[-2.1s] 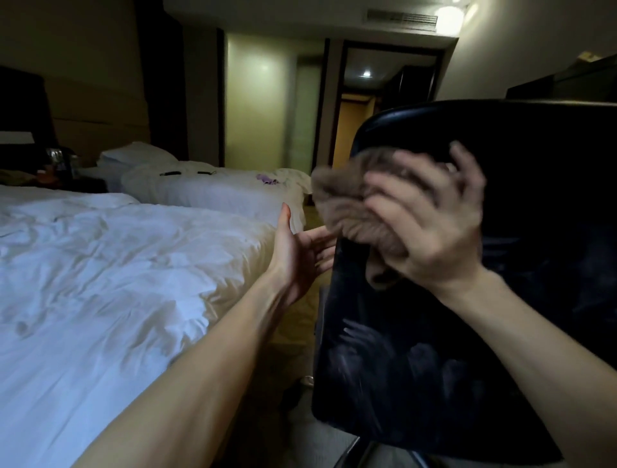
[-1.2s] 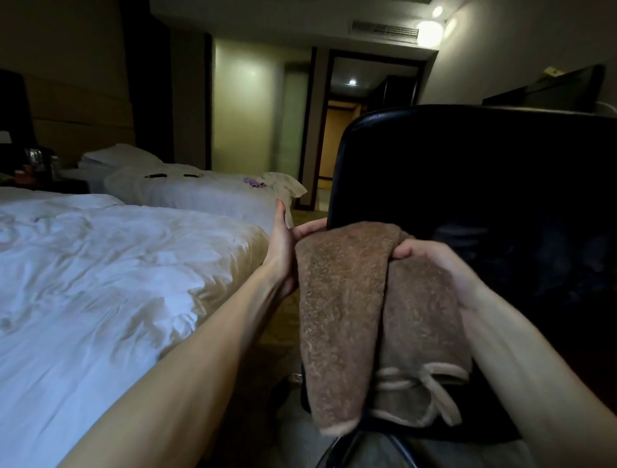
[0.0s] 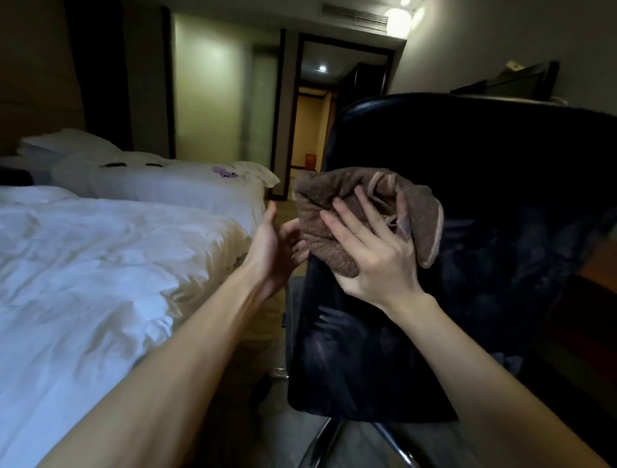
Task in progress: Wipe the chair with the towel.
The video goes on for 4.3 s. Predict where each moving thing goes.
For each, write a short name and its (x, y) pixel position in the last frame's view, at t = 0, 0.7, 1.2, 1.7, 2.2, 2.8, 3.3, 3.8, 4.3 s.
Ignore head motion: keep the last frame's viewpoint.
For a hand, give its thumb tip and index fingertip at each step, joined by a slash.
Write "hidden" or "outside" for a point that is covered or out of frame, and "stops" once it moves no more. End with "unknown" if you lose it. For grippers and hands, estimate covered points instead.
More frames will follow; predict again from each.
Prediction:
brown towel: (364, 214) (347, 254) (376, 260) (387, 243) (357, 326) (379, 247) (339, 340) (327, 365) (358, 288)
black office chair: (448, 261) (426, 244) (441, 251) (447, 254) (438, 248) (425, 256) (412, 263) (414, 263) (414, 258)
left hand: (274, 204)/(320, 222) (264, 198)/(323, 226) (268, 198)/(325, 225) (277, 202)/(333, 228) (272, 206)/(327, 223) (277, 221)/(326, 249) (269, 230)/(312, 253) (286, 242)/(310, 254) (296, 276)/(311, 288)
right hand: (332, 248)/(328, 209) (320, 278)/(323, 249) (355, 279)/(350, 257) (349, 261)/(356, 229) (343, 343)/(323, 330) (349, 264)/(344, 240) (325, 351)/(303, 340) (302, 377)/(294, 374) (323, 300)/(320, 284)

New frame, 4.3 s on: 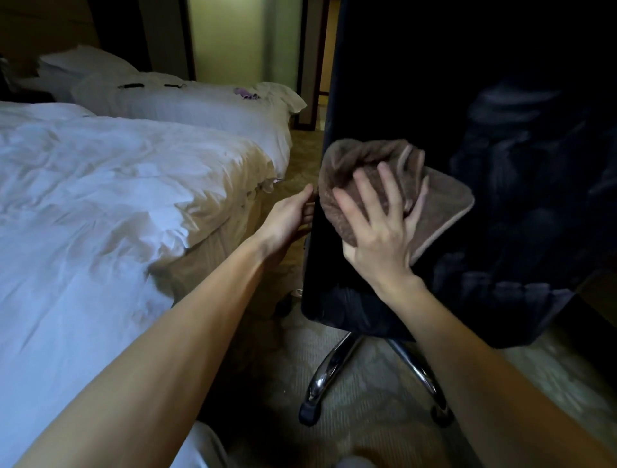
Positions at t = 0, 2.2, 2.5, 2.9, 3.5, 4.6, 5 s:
brown towel: (388, 195) (322, 309) (354, 239) (425, 104) (353, 316) (359, 239) (387, 215)
black office chair: (463, 159) (424, 179) (436, 161) (462, 159) (447, 163) (493, 151) (501, 147)
left hand: (314, 183)/(331, 199) (305, 190)/(311, 200) (306, 189)/(311, 200) (308, 189)/(314, 201) (307, 189)/(314, 201) (299, 127)/(291, 126) (414, 126)/(390, 134)
right hand: (344, 209)/(342, 191) (313, 341)/(303, 335) (361, 263)/(340, 254) (414, 139)/(397, 106) (355, 326)/(343, 320) (407, 205)/(389, 224) (435, 188)/(397, 192)

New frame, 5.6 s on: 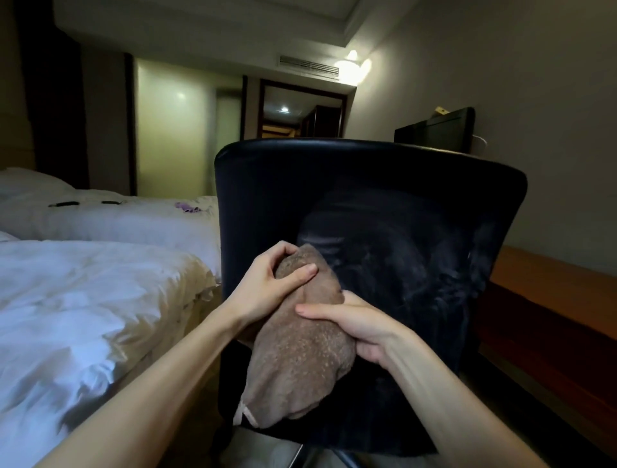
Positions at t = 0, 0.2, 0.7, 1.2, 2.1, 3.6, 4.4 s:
brown towel: (297, 338) (319, 302) (513, 209) (400, 204) (339, 178) (320, 265) (328, 256)
black office chair: (362, 280) (362, 280) (346, 293) (349, 282) (352, 278) (347, 261) (353, 267)
left hand: (316, 266)/(309, 262) (289, 221)/(302, 233) (215, 215)/(225, 219) (233, 218)/(222, 214) (249, 237)/(219, 221) (232, 274)/(219, 278) (235, 284)/(221, 286)
right hand: (294, 310)/(295, 303) (335, 276)/(334, 275) (471, 208)/(519, 206) (348, 216)/(379, 180) (304, 212)/(313, 164) (297, 279)/(294, 267) (302, 265)/(300, 257)

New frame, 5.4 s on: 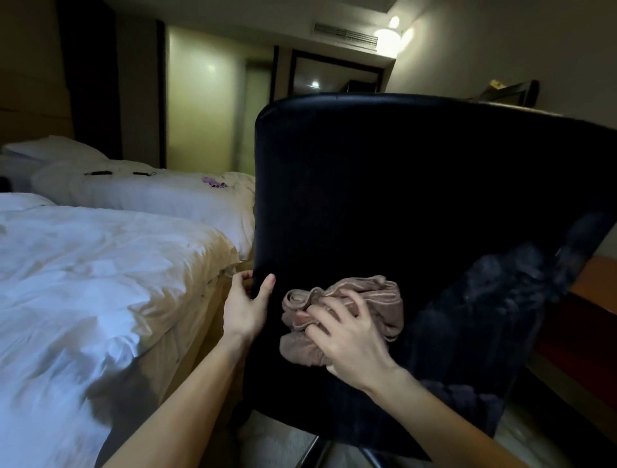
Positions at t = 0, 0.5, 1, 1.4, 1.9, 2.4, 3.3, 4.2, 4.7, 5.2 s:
brown towel: (342, 314) (429, 236) (334, 383) (365, 308) (367, 323) (334, 438) (342, 386) (324, 431) (455, 225) (390, 329)
black office chair: (410, 270) (398, 254) (385, 256) (388, 248) (381, 255) (378, 271) (375, 270) (375, 269) (385, 258) (381, 247)
left hand: (271, 275)/(256, 273) (269, 272)/(254, 273) (263, 271)/(249, 268) (265, 279)/(253, 279) (269, 319)/(247, 312) (270, 319)/(246, 313) (261, 343)/(240, 332) (276, 345)/(254, 330) (293, 301)/(281, 295) (300, 292)/(274, 286)
right hand: (329, 348)/(317, 331) (395, 247)/(396, 234) (318, 408)/(311, 405) (344, 325)/(335, 320) (341, 330)/(337, 326) outside/(320, 467) (319, 402)/(313, 396) (321, 467)/(303, 447) (423, 237)/(416, 228) (374, 345)/(362, 334)

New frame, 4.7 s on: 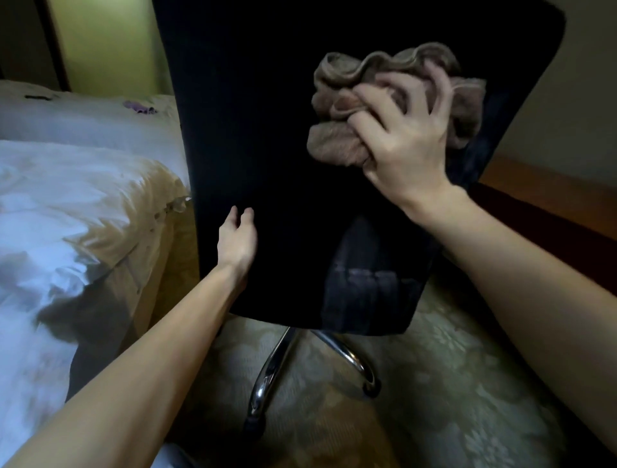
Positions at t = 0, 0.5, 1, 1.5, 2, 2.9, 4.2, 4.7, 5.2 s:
brown towel: (393, 104) (339, 225) (377, 128) (381, 184) (423, 118) (423, 140) (425, 147) (403, 254) (430, 136)
black office chair: (333, 159) (329, 151) (319, 159) (317, 159) (311, 164) (317, 167) (304, 153) (309, 149) (304, 153)
left hand: (245, 209)/(233, 206) (252, 201)/(225, 199) (254, 193)/(227, 196) (270, 175)/(240, 176) (283, 166)/(254, 166) (303, 147)/(270, 144) (276, 140)/(242, 139) (285, 148)/(247, 143) (270, 153)/(245, 143)
right hand: (364, 119)/(359, 112) (325, 241)/(315, 232) (358, 142)/(347, 134) (370, 217)/(364, 186) (403, 146)/(400, 124) (408, 180)/(405, 144) (409, 173)/(420, 150) (394, 277)/(392, 253) (412, 153)/(417, 137)

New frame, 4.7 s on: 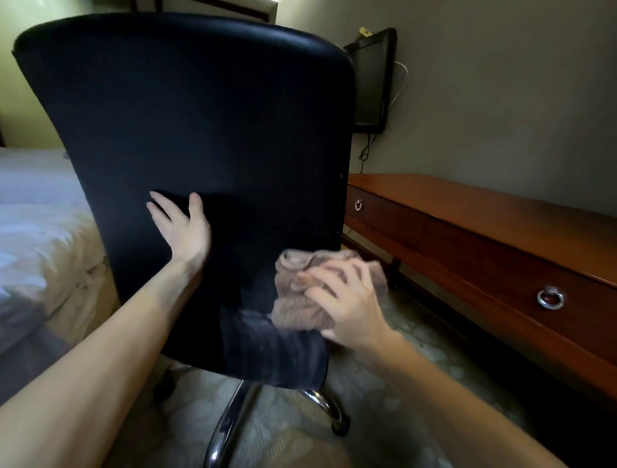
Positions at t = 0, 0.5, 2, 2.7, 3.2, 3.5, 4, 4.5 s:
brown towel: (323, 287) (318, 175) (280, 338) (274, 239) (255, 335) (276, 241) (249, 359) (236, 349)
black office chair: (222, 193) (218, 197) (237, 205) (242, 205) (246, 211) (245, 205) (247, 222) (248, 221)
left hand: (192, 195)/(156, 193) (179, 201)/(155, 193) (189, 227)/(166, 208) (157, 270)/(160, 268) (161, 270)/(152, 265) (167, 274)/(155, 267) (178, 281)/(154, 267) (186, 291)/(156, 273)
right hand: (318, 312)/(312, 287) (305, 191)/(308, 177) (275, 364)/(263, 349) (257, 249)/(253, 247) (238, 347)/(233, 344) (259, 256)/(254, 249) (232, 374)/(227, 372) (224, 372)/(213, 372)

